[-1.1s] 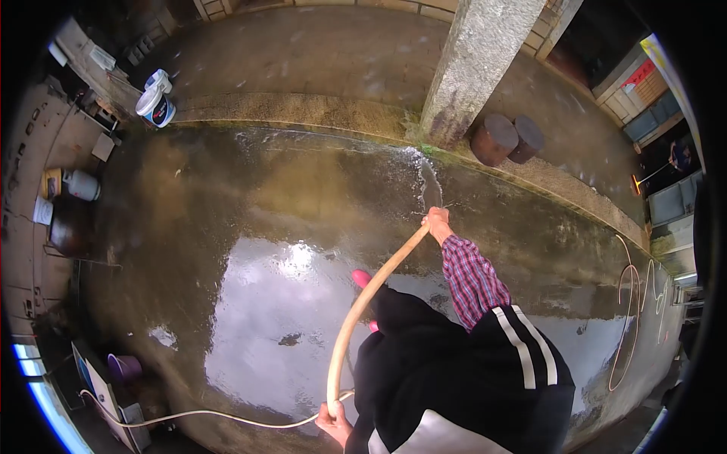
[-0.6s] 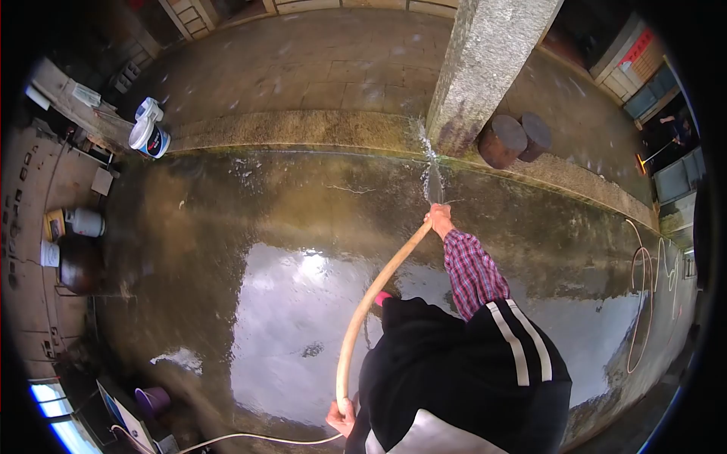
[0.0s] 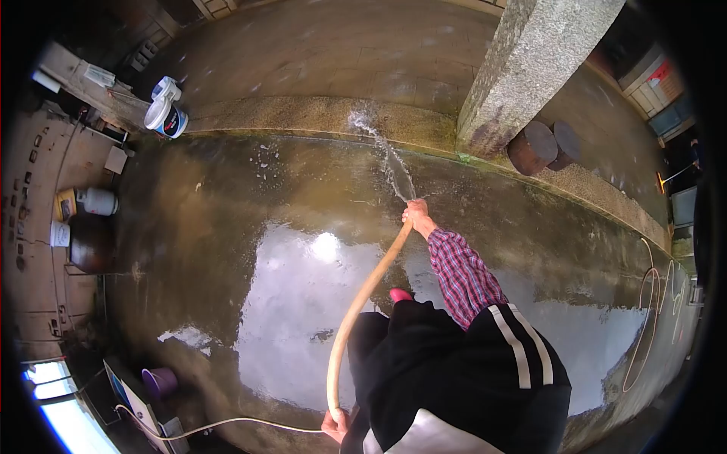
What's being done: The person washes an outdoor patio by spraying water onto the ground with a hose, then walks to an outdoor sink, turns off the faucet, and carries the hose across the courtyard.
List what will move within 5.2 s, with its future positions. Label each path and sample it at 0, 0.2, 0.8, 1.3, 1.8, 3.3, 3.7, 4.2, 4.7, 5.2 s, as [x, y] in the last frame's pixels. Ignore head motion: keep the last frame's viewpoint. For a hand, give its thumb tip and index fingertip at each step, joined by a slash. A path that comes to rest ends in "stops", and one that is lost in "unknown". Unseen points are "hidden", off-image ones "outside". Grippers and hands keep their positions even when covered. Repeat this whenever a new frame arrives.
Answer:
beige garden hose: [351, 318] [338, 326] [260, 294] [276, 304] [241, 292] [209, 302] [175, 278] [155, 271] [167, 292] [180, 366]
left hand: [338, 411]/[343, 416] [325, 410]/[334, 415] [249, 388]/[262, 394] [257, 377]/[266, 383] [257, 330]/[266, 339] [245, 363]/[250, 365] [188, 334]/[192, 338] [147, 302]/[147, 307] [147, 304]/[152, 312] [153, 337]/[159, 338]
right hand: [408, 198]/[410, 203] [385, 195]/[388, 199] [311, 179]/[314, 182] [311, 192]/[313, 194] [222, 236]/[226, 231] [165, 211]/[165, 215] [160, 206]/[162, 207] [155, 212]/[157, 211] [172, 229]/[172, 231] [161, 342]/[162, 341]

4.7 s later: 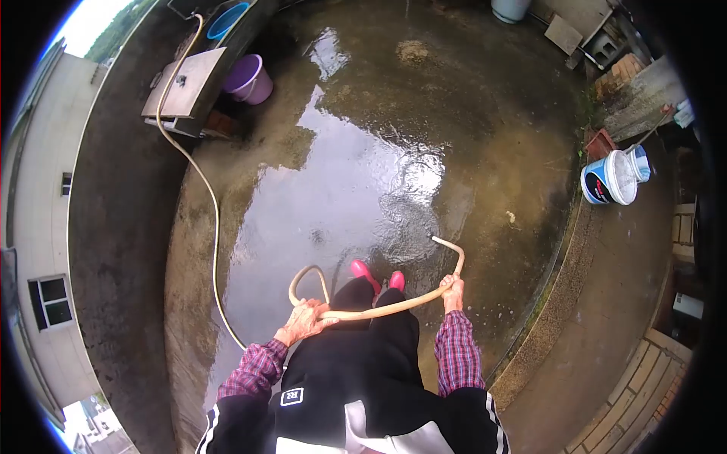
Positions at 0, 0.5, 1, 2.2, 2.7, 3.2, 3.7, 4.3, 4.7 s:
beige garden hose: [358, 316] [257, 361] [212, 328] [142, 191] [129, 167] [121, 158] [122, 160] [121, 176] [120, 207]
left hand: [335, 322]/[325, 314] [283, 314]/[285, 322] [226, 286]/[233, 286] [206, 160]/[213, 157] [199, 106]/[203, 102] [192, 95]/[196, 92] [191, 95]/[195, 92] [195, 112]/[199, 107] [177, 111]/[178, 115]
right hand: [457, 270]/[453, 275] [284, 242]/[286, 242] [284, 136]/[287, 139] [212, 11]/[216, 6] [204, 11]/[204, 6] [191, 36]/[191, 33] [195, 39]/[198, 37] [181, 24]/[182, 26] [165, 120]/[172, 130]

